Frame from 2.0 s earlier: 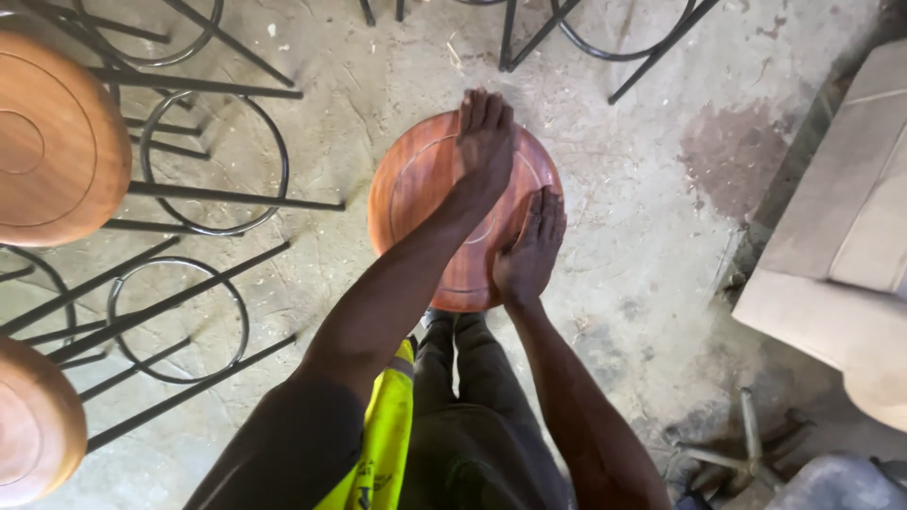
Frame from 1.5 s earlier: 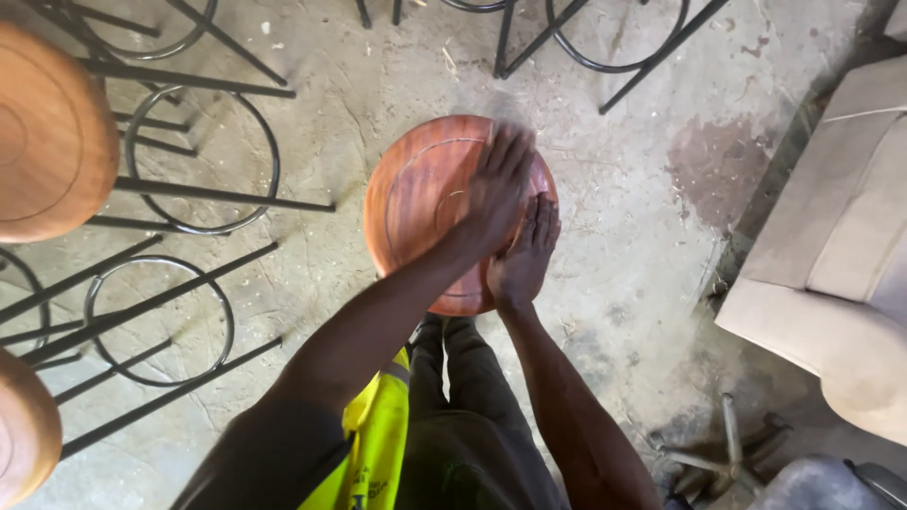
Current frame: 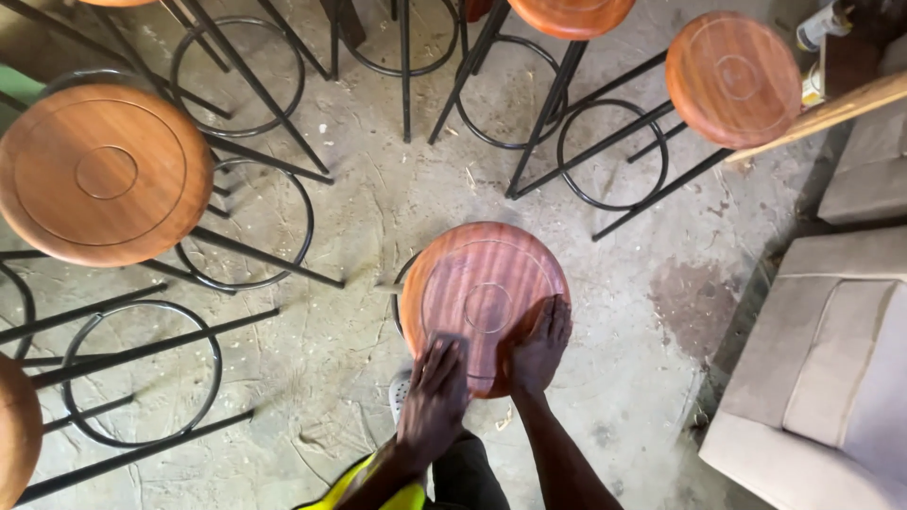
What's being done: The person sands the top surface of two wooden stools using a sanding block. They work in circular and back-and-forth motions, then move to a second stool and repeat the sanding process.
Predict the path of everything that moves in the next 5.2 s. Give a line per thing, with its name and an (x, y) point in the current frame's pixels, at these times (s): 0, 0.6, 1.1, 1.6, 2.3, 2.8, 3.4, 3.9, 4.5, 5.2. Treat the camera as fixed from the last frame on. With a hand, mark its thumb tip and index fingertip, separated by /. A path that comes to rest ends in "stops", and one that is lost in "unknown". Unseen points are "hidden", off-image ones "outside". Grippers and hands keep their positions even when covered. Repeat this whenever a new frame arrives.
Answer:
reddish striped wooden stool: (485, 307) (479, 302) (483, 305) (477, 316) (470, 315) (472, 312) (471, 315) (480, 317) (484, 330) (491, 326)
folded grey sandpaper: (446, 353) (433, 363) (450, 318) (431, 346) (399, 347) (397, 316) (418, 384) (432, 389) (463, 455) (483, 376)
left hand: (466, 390)/(464, 353) (462, 398)/(447, 363) (482, 341)/(468, 315) (467, 358)/(443, 339) (408, 354)/(394, 336) (408, 323)/(394, 304) (431, 391)/(415, 370) (445, 399)/(429, 376) (464, 448)/(455, 440) (473, 354)/(477, 333)
right hand: (523, 336)/(551, 299) (506, 322)/(497, 291) (497, 323)/(500, 293) (482, 325)/(465, 313) (477, 322)/(461, 313) (485, 325)/(464, 308) (480, 321)/(463, 311) (487, 322)/(470, 313) (485, 446)/(487, 428) (478, 419)/(461, 397)

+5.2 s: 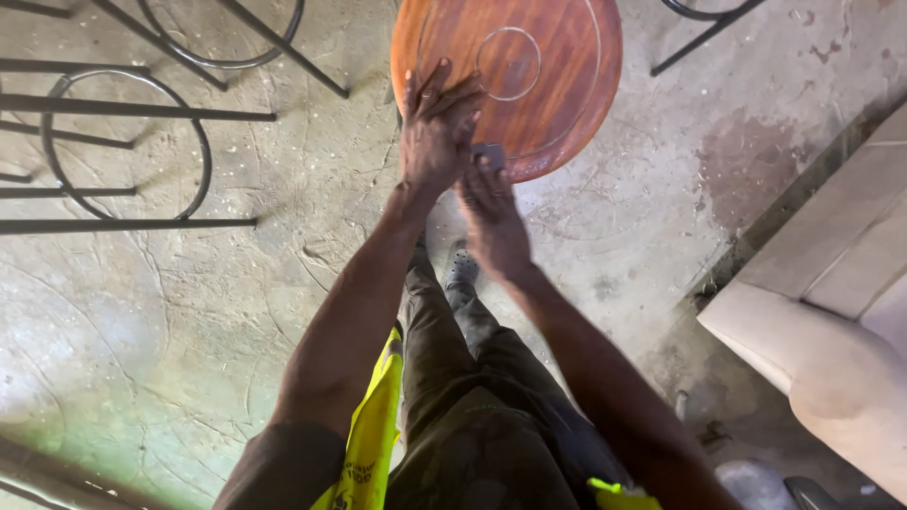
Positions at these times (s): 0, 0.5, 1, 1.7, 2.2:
folded grey sandpaper: (488, 159) (554, 132) (610, 61) (499, 188) (495, 179)
left hand: (478, 109)/(487, 94) (474, 106)/(481, 84) (468, 123)/(487, 85) (468, 89)/(471, 85) (472, 94)/(473, 64)
right hand: (475, 215)/(456, 173) (551, 187)/(537, 126) (611, 117)/(583, 59) (496, 187)/(496, 187) (494, 169)/(495, 168)

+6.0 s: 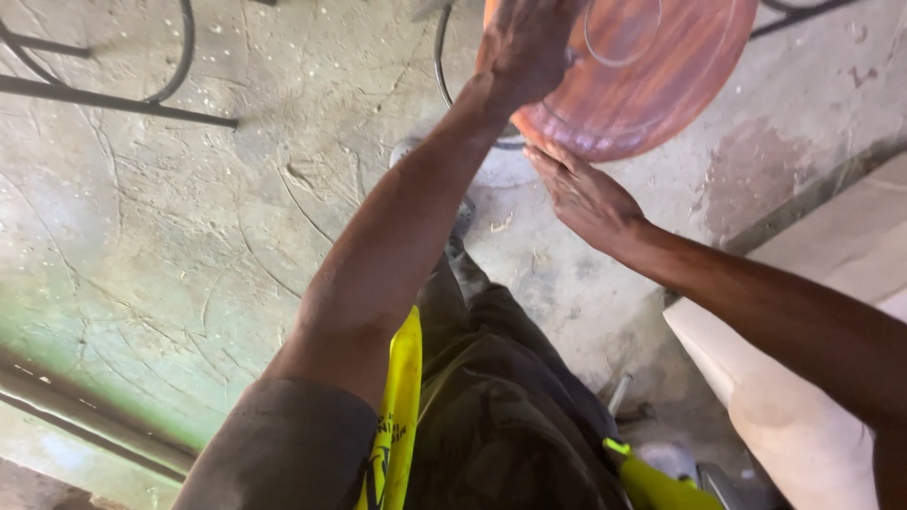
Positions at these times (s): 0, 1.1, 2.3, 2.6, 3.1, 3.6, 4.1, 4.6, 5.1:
reddish striped wooden stool: hidden (620, 21) outside (621, 1) outside outside outside (619, 3) (616, 1)
folded grey sandpaper: (546, 153) (759, 29) outside outside outside outside outside outside (636, 20)
right hand: (566, 201)/(542, 167) (752, 27)/(757, 9) outside outside (618, 8)/outside outside outside outside (632, 56)/(642, 39)

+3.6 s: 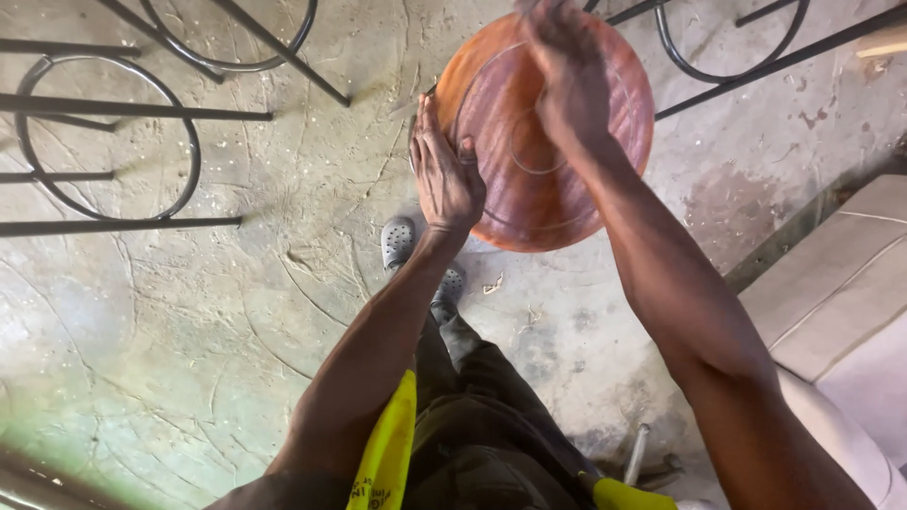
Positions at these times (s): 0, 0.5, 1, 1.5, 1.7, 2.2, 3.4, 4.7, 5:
reddish striped wooden stool: (543, 132) (539, 125) (540, 132) (537, 132) (538, 135) (548, 134) (539, 140) (538, 133) (661, 81)
folded grey sandpaper: (541, 14) (438, 83) (587, 13) (555, 146) (588, 164) (635, 134) (497, 285) (645, 159) (772, 114)
left hand: (466, 140)/(430, 99) (443, 144)/(403, 116) (443, 143)/(418, 115) (447, 141)/(427, 113) (451, 143)/(432, 116) (449, 143)/(430, 117) (420, 168)/(418, 168) (481, 97)/(457, 106) (601, 40)/(568, 45)
right hand: (520, 74)/(500, 73) (471, 113)/(428, 98) (564, 97)/(559, 39) (556, 174)/(563, 159) (570, 222)/(571, 177) (598, 187)/(612, 148) (500, 306)/(505, 285) (632, 158)/(626, 172) (762, 122)/(737, 133)

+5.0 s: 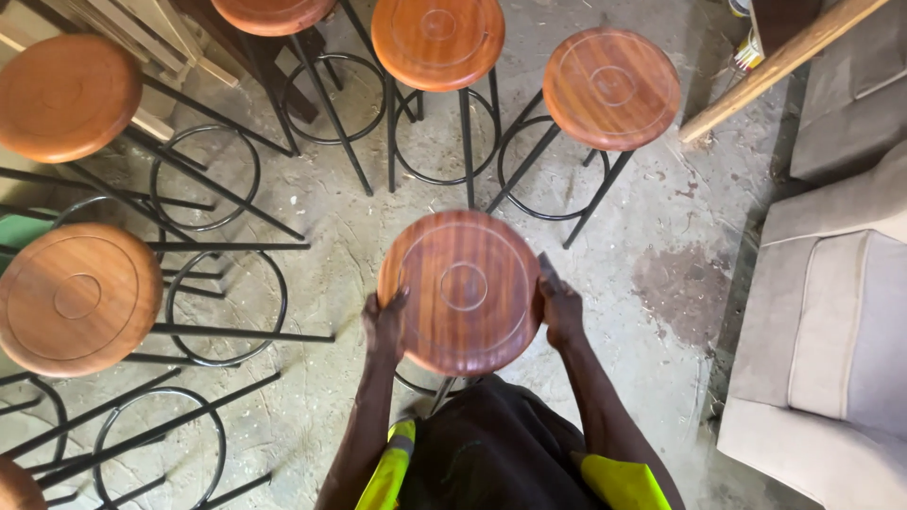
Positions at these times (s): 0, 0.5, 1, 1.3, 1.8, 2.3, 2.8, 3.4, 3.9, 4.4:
reddish striped wooden stool: (461, 290) (536, 251) (560, 234) (545, 235) (543, 233) (542, 235) (562, 248) (550, 234) (552, 245) (537, 243)
folded grey sandpaper: (547, 271) (626, 234) (640, 215) (627, 241) (618, 266) (615, 273) (639, 277) (637, 220) (635, 256) (621, 237)
left hand: (407, 294)/(395, 301) (486, 256)/(473, 260) (526, 245)/(510, 236) (496, 235)/(485, 231) (496, 241)/(482, 239) (500, 260)/(488, 263) (506, 243)/(498, 242) (504, 258)/(490, 258) (505, 268)/(486, 256) (501, 273)/(483, 264)
right hand: (541, 280)/(540, 287) (607, 238)/(615, 243) (636, 225)/(638, 226) (622, 243)/(620, 256) (612, 255)/(604, 272) (606, 256)/(599, 269) (630, 279)/(622, 285) (631, 233)/(626, 237) (626, 264)/(621, 268) (619, 251)/(614, 250)

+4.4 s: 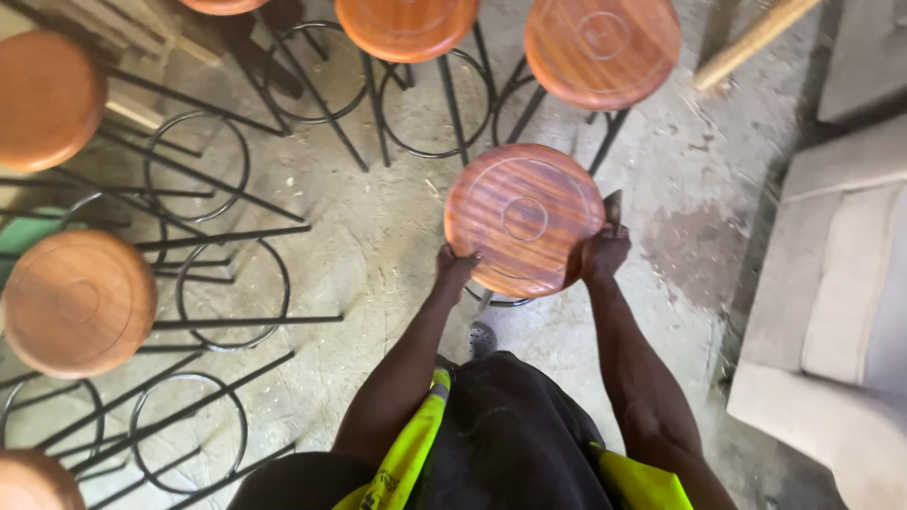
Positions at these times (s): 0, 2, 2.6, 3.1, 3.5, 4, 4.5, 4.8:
orange wooden stool with dark rings: (78, 303) (102, 339) (321, 368) (331, 367) (301, 375) (268, 358) (283, 356) (300, 362)
folded grey sandpaper: (612, 210) (501, 465) (511, 445) (377, 386) (340, 389) (361, 339) (336, 317) (364, 323)
left hand: (488, 252)/(470, 242) (154, 358)/(172, 340) (320, 395)/(323, 385) (317, 393)/(310, 392) (280, 364)/(259, 362) (277, 354)/(244, 356) (271, 350)/(247, 352) (279, 351)/(249, 355)
right hand: (610, 225)/(606, 224) (493, 472)/(489, 472) (507, 455)/(516, 454) (384, 401)/(370, 373) (331, 416)/(331, 387) (361, 362)/(358, 337) (339, 342)/(326, 315) (363, 358)/(347, 335)

